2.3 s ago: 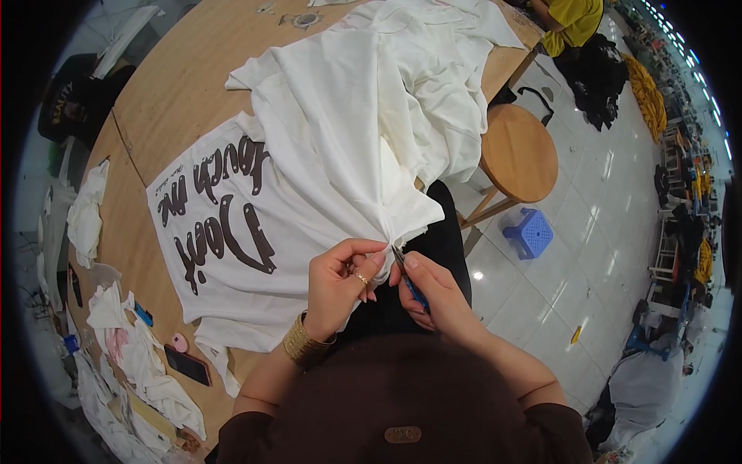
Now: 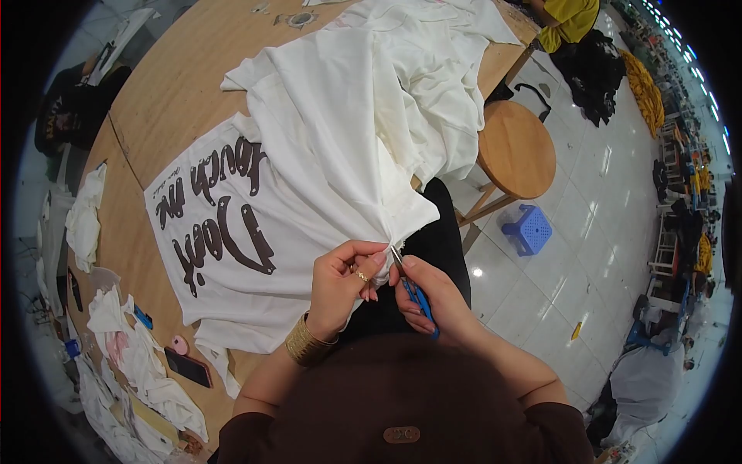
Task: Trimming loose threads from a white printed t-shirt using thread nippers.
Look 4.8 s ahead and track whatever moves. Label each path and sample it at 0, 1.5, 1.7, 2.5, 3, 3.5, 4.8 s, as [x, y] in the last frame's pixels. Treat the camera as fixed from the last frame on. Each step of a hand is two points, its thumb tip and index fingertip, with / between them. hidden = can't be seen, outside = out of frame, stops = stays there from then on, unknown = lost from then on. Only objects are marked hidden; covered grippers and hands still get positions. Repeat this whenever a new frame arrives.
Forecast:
blue-handled thread nippers: [412, 287] [409, 285] [406, 285] [399, 271] [417, 253] [434, 245] [407, 281]
left hand: [378, 256]/[385, 248] [373, 256]/[378, 250] [372, 255]/[377, 250] [356, 264]/[351, 252] [358, 254]/[354, 252] [370, 247]/[371, 245] [378, 251]/[382, 244]
right hand: [411, 257]/[397, 283] [408, 259]/[396, 284] [405, 260]/[394, 285] [377, 270]/[389, 252] [396, 250]/[408, 229] [424, 242]/[419, 237] [410, 244]/[393, 278]

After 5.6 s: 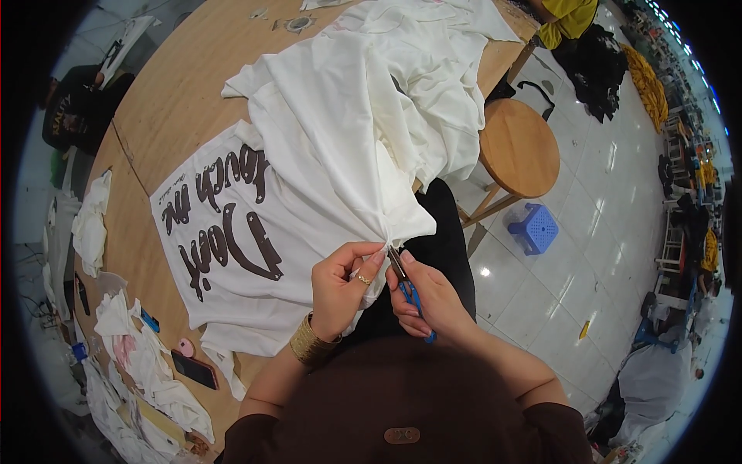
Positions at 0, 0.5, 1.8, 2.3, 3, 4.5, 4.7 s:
blue-handled thread nippers: [408, 283] [409, 283] [403, 286] [403, 285] [421, 259] [400, 287] [400, 286]

